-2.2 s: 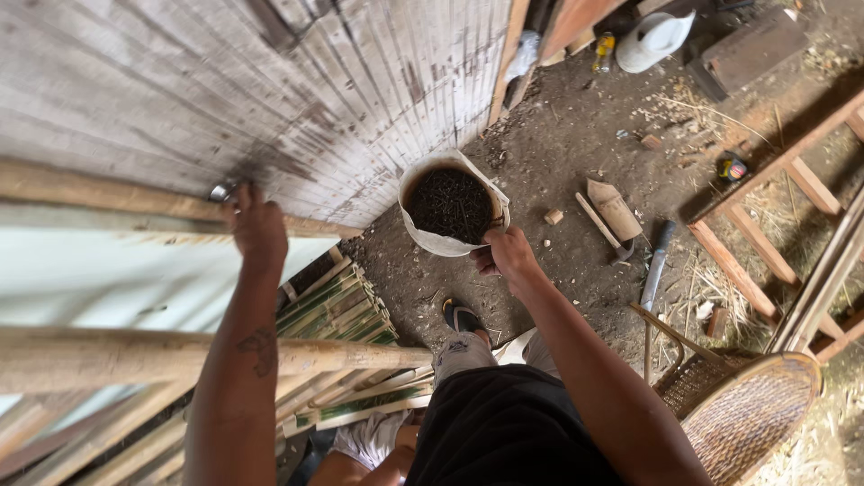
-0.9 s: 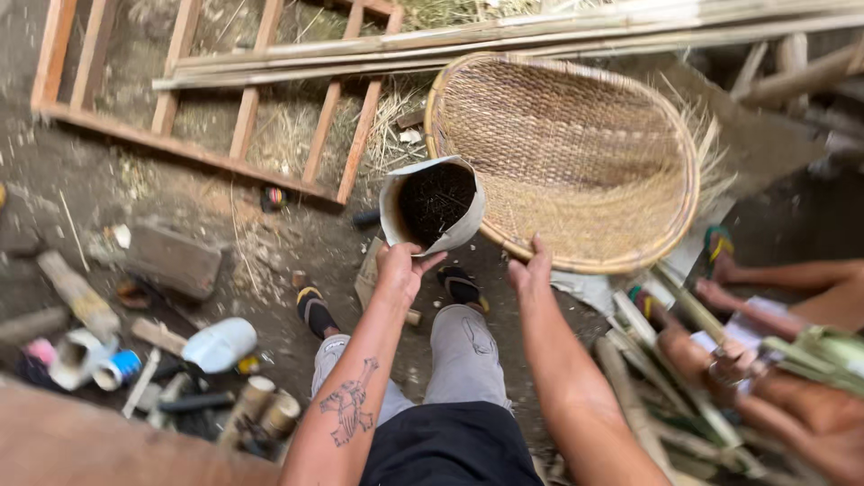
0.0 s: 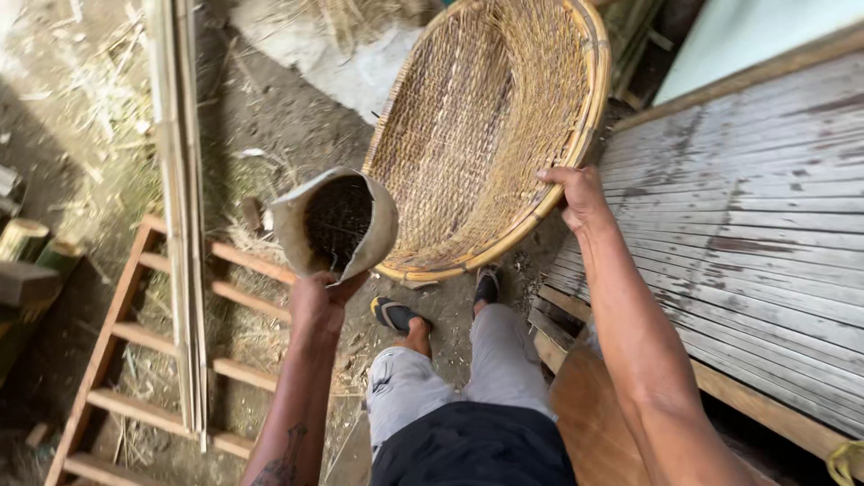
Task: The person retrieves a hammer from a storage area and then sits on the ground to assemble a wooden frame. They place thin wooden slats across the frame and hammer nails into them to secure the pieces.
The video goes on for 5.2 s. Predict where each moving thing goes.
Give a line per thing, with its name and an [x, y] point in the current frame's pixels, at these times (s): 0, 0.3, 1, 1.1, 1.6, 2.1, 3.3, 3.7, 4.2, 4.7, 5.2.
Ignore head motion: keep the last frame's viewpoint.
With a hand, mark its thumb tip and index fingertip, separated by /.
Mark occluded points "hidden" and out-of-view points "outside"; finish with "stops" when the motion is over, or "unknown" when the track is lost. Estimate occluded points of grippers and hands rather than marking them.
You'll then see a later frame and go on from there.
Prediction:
cut plastic container of nails: [335, 224] [449, 214] [546, 183] [547, 180] [400, 261] [233, 448] [297, 473] [312, 429] [316, 418] stops
woven rattan chair: [486, 135] [566, 135] [601, 168] [613, 163] stops
left hand: [334, 276]/[329, 264] [443, 255]/[437, 244] [539, 215]/[530, 201] [538, 212]/[528, 196] [408, 306]/[392, 283] outside/[236, 477] [319, 446]/[321, 442] [333, 424]/[336, 424] [331, 412]/[335, 413] [271, 452]/[268, 451] [245, 359]/[244, 349]
right hand: [543, 173]/[544, 168] [642, 166]/[640, 161] [711, 210]/[751, 198] [682, 193]/[715, 177] [419, 233]/[413, 208] [238, 409]/[255, 401] outside/[252, 483] [287, 427]/[287, 415] [314, 396]/[316, 392] [265, 435]/[267, 434] [242, 351]/[240, 350]

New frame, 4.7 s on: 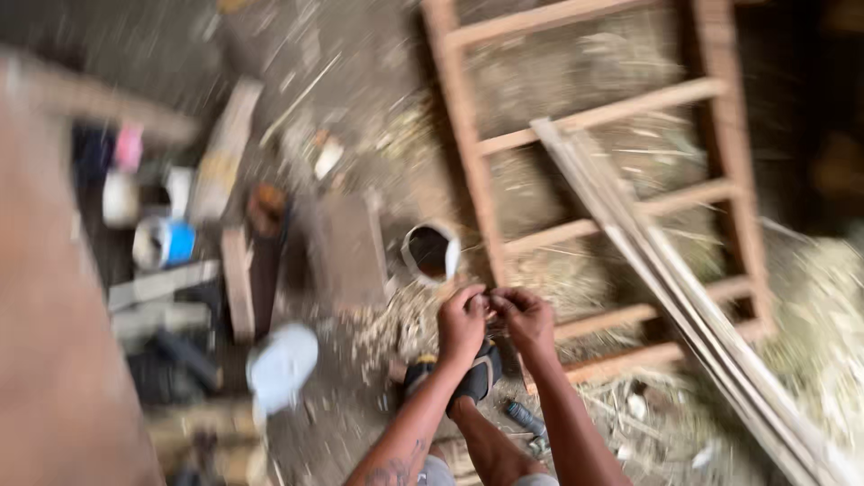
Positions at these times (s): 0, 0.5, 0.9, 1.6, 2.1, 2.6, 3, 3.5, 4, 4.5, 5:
left hand: [477, 299]/[480, 290] outside outside outside outside outside outside outside outside outside outside
right hand: [499, 300]/[495, 295] outside outside outside outside outside outside outside outside outside outside

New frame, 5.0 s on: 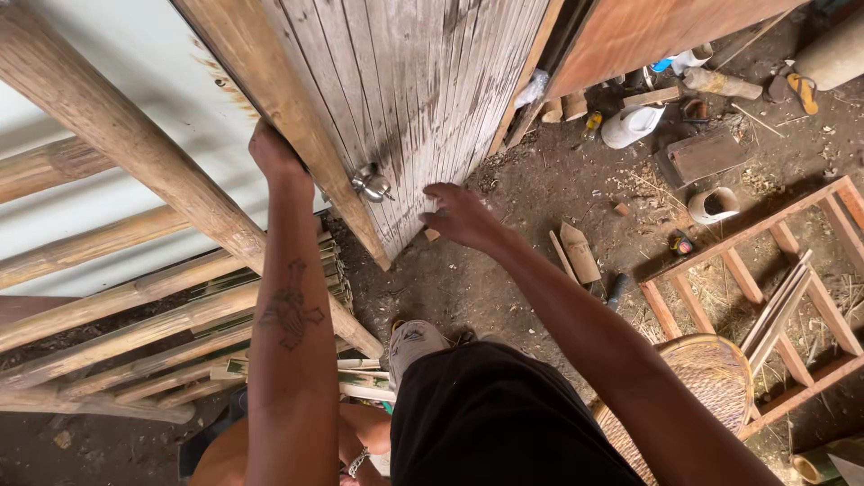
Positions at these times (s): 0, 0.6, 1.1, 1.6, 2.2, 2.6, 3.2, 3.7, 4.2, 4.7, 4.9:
wooden slatted door: [391, 101] [388, 104] [422, 103] [571, 133] [658, 120] [649, 276] stops
left hand: [272, 116]/[285, 112] [291, 132]/[304, 131] [327, 169]/[347, 158] [497, 250]/[502, 239] [532, 233]/[537, 216] [406, 99]/[418, 93] [353, 93]/[358, 94] [324, 42]/[314, 69] [310, 72]/[315, 78] [300, 37]/[285, 37] [311, 46]/[300, 49]
right hand: [420, 217]/[424, 190] [376, 197]/[376, 184] [415, 266]/[424, 271] [447, 309]/[448, 301] [387, 235]/[388, 219] [400, 171]/[401, 172] [386, 119]/[386, 113] [337, 38]/[327, 18] [339, 62]/[339, 63] [357, 71]/[357, 65] [353, 82]/[356, 81]

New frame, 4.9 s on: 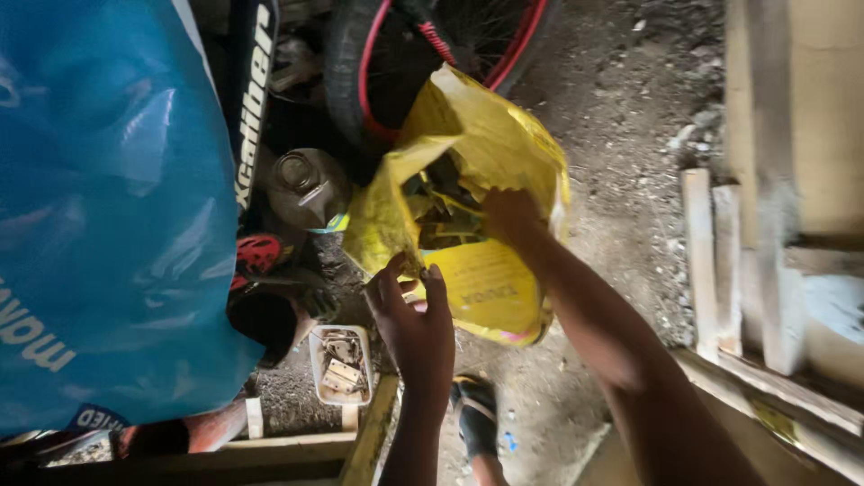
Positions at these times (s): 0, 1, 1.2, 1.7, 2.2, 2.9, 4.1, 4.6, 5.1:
wooden slatted door: [769, 439] [769, 439] [769, 439] [769, 439] hidden hidden [438, 286] stops
claw hammer with yellow-black handle: [466, 216] outside hidden hidden hidden hidden outside outside outside
small wooden block: [683, 454] [683, 454] [683, 454] [683, 454] [683, 454] [683, 454] [683, 454] [678, 399] [863, 413]
left hand: [437, 275]/[405, 259] outside unknown
right hand: [491, 221]/[499, 214] outside outside unknown

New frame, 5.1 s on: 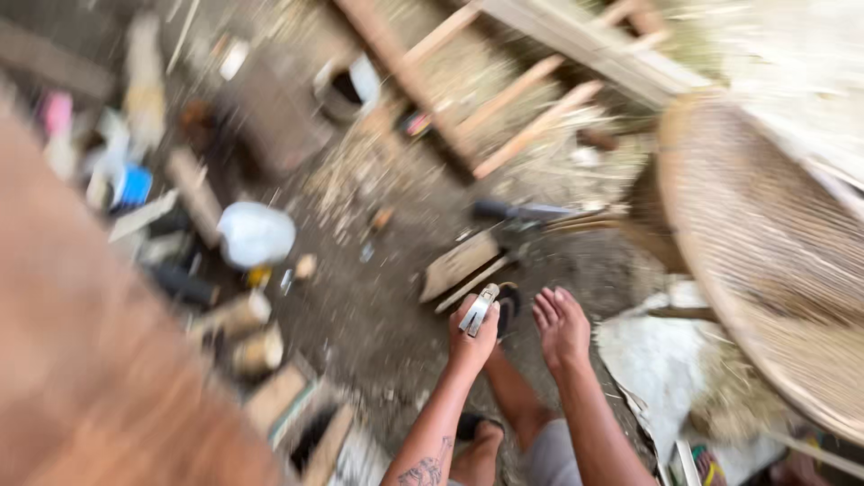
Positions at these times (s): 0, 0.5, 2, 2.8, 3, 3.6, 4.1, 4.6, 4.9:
cut plastic container of nails: [347, 86] [347, 86] [347, 86] [347, 86] [347, 86] [347, 86] [347, 86] [352, 112] [368, 94]
woven rattan chair: [769, 257] [796, 261] outside outside outside outside outside hidden hidden
claw hammer with yellow-black handle: [478, 311] [676, 217] outside [606, 175] [559, 61] outside outside [439, 58] [444, 35]
left hand: [494, 303]/[484, 307] [758, 222]/[735, 220] outside [666, 168]/[634, 166] outside/[485, 17] outside outside [352, 102]/[363, 107] [384, 71]/[388, 75]
right hand: [561, 290]/[554, 280] [733, 299]/[719, 298] outside [575, 195]/[568, 211] [529, 65]/[527, 102] outside outside [427, 35]/[434, 39] [421, 16]/[427, 23]

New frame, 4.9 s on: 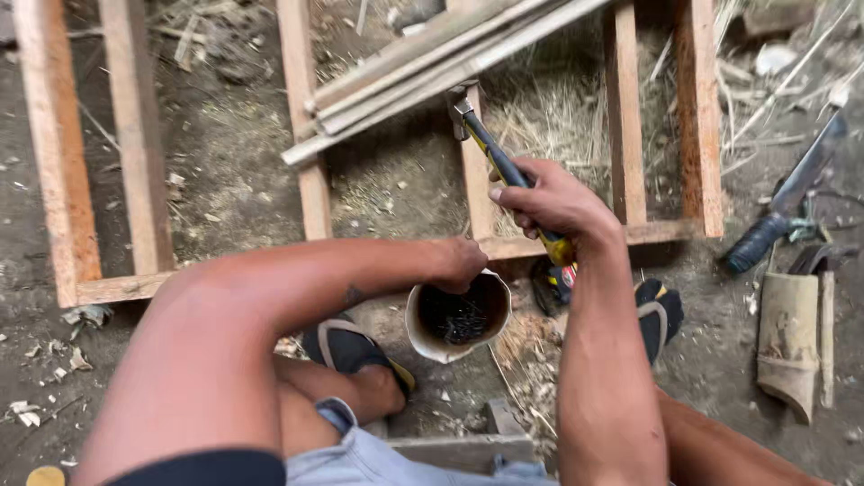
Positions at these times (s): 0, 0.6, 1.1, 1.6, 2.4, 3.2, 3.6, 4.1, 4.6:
cut plastic container of nails: [458, 313] [225, 268] [210, 337] [204, 333] stops
claw hammer with yellow-black handle: [505, 165] [305, 254] [293, 250] [399, 202] [563, 207] stops
bunch of long bamboo slats: [439, 68] [439, 68] [439, 68] [439, 68] [545, 8] [556, 10] [567, 14] [552, 10] [555, 24]
left hand: [459, 280]/[461, 274] [157, 343]/[166, 334] [145, 347]/[145, 334] [242, 252]/[265, 238] [406, 94]/[416, 77] [427, 113]/[431, 98] [402, 56]/[400, 69] [414, 75]/[410, 74] [456, 101]/[446, 73]
right hand: [494, 198]/[498, 190] [301, 322]/[296, 281] [299, 319]/[301, 291] [422, 260]/[426, 255] [506, 179]/[516, 164] [511, 95]/[513, 92] [495, 89]/[495, 102] [493, 85]/[495, 97] [489, 86]/[494, 95]

